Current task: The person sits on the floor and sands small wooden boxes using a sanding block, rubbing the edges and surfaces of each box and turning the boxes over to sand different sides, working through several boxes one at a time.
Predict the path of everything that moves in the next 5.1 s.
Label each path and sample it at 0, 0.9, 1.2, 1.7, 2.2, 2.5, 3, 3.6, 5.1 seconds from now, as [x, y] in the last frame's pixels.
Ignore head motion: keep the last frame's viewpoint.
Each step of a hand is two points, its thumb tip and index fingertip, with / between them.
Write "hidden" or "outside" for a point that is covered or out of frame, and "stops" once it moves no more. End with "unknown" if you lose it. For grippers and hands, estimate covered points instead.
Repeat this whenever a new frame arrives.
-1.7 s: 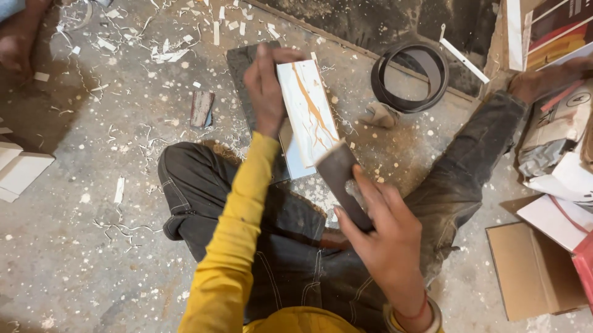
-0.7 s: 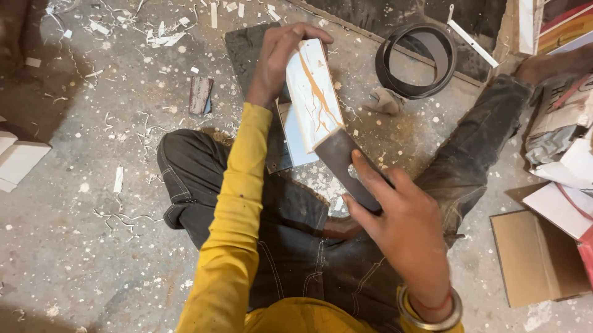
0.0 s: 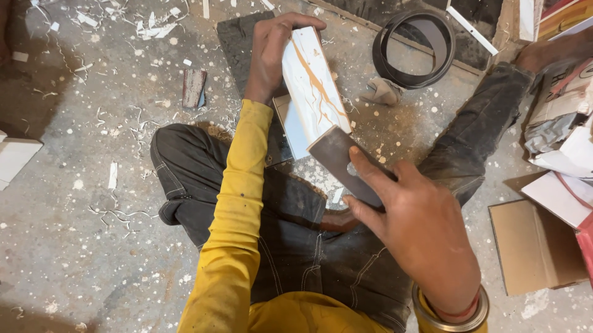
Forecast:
dark flat sanding block: [352, 167] [360, 164] [344, 145] [327, 112] [318, 80] [338, 100] [328, 91] [325, 78] [364, 63]
small wooden box with marble-pattern and wood-grain sides: [312, 93] [318, 93] [316, 93] [309, 91] [319, 93] [325, 93] [325, 94] [325, 94] [344, 101]
left hand: [285, 27]/[318, 29] [281, 29]/[308, 34] [280, 32]/[298, 32] [270, 24]/[312, 34] [297, 53]/[287, 33] [301, 51]/[296, 34] [310, 52]/[303, 37] [300, 46]/[293, 28] [343, 91]/[335, 51]
right hand: [350, 203]/[351, 149] [357, 203]/[362, 147] [338, 179]/[346, 123] [324, 146]/[332, 97] [311, 112]/[321, 62] [338, 129]/[347, 78] [326, 122]/[332, 70] [330, 111]/[327, 61] [348, 107]/[363, 55]

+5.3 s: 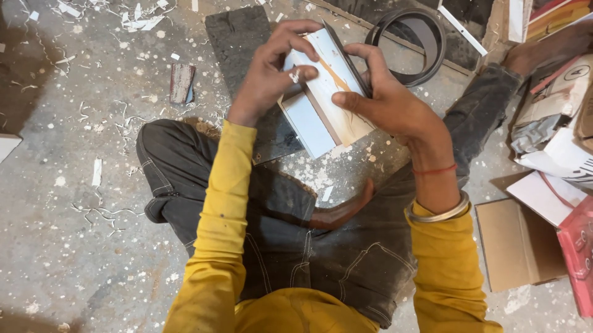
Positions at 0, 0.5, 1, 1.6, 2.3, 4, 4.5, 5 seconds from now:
dark flat sanding block: [348, 59] [361, 74] [344, 76] [329, 60] [360, 36] [309, 109] [327, 127] [325, 160]
small wooden box with marble-pattern and wood-grain sides: [326, 94] [323, 95] [317, 97] [313, 96] [301, 90] hidden [280, 99] [286, 91]
left hand: [317, 77]/[312, 62] [298, 46]/[315, 42] [275, 59]/[298, 34] [264, 71]/[265, 62] [259, 125]/[242, 89] unknown
right hand: [336, 100]/[347, 53] [336, 97]/[345, 51] [326, 105]/[333, 52] [329, 105]/[327, 47] [323, 67]/[368, 15] [287, 137]/[316, 96] [318, 160]/[331, 118] [321, 191]/[327, 147]

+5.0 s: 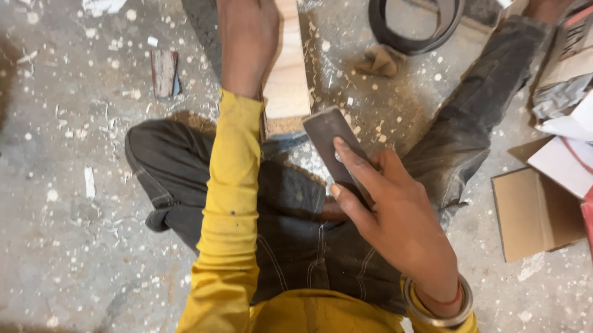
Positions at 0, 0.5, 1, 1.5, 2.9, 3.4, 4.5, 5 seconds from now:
dark flat sanding block: [339, 155] [336, 151] [298, 114] [338, 139] [331, 114] [337, 66] [346, 84] [347, 44]
small wooden box with marble-pattern and wood-grain sides: [285, 69] [283, 65] [280, 58] [280, 66] [293, 73] [303, 74] [314, 76] [331, 79]
right hand: [337, 191]/[340, 140] [331, 183]/[334, 133] [293, 149]/[290, 97] [333, 168]/[333, 123] [319, 124]/[330, 75] [328, 90]/[335, 46] [338, 78]/[351, 36] [337, 52]/[348, 18]

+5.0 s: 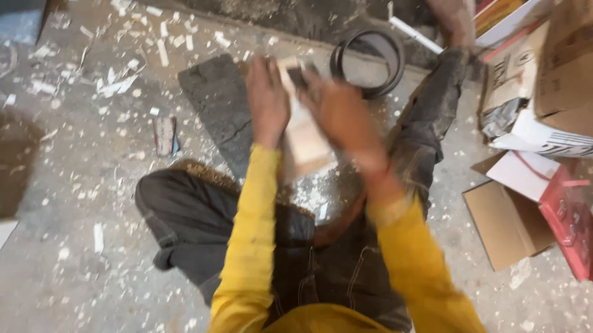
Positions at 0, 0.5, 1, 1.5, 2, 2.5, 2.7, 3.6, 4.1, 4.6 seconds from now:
dark flat sanding block: [308, 93] [335, 140] [284, 142] [278, 134] [273, 87] [287, 131] [288, 128] [284, 108] [280, 112] [299, 131]
small wooden box with marble-pattern and wood-grain sides: [302, 120] [309, 136] [270, 146] [260, 137] [276, 118] [268, 139] [256, 128] [254, 116] [247, 111] [249, 109]
left hand: [267, 62]/[270, 62] [286, 77]/[288, 78] [233, 83]/[244, 85] [221, 75]/[230, 79] [226, 80]/[221, 76] [238, 81]/[230, 78] [266, 137]/[223, 110] [291, 154]/[237, 120] [284, 143]/[234, 112] [287, 141]/[237, 110]
right hand: [300, 100]/[306, 74] [322, 143]/[328, 113] [272, 147]/[274, 109] [269, 144]/[270, 107] [258, 89]/[258, 60] [274, 127]/[278, 96] [271, 122]/[275, 91] [283, 119]/[281, 84] [264, 107]/[264, 76] [278, 122]/[283, 92]

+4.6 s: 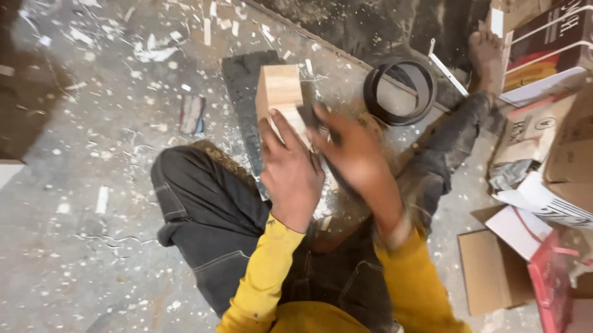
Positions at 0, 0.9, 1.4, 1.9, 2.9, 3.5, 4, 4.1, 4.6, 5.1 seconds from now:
dark flat sanding block: [326, 146] [352, 126] [327, 168] [328, 182] [345, 85] [320, 60] [322, 163] [316, 156] [299, 128] [292, 106]
small wooden box with marble-pattern and wood-grain sides: [283, 113] [286, 119] [296, 132] [287, 143] [289, 184] [297, 140] [292, 126] [291, 124] [290, 124] [298, 125]
left hand: [311, 152]/[272, 112] [313, 165]/[273, 118] [313, 113]/[288, 72] [278, 84]/[266, 78] [291, 236]/[243, 191] [330, 183]/[294, 151] [319, 167]/[301, 141] [320, 164]/[299, 143] [319, 159]/[300, 140] [322, 149]/[305, 132]
right hand: [309, 133]/[319, 105] [342, 109]/[347, 93] [315, 164]/[322, 140] [319, 178]/[332, 151] [329, 101]/[339, 82] [306, 79]/[324, 48] [322, 184]/[320, 143] [308, 167]/[310, 129] [295, 138]/[297, 106] [290, 127]/[292, 106]

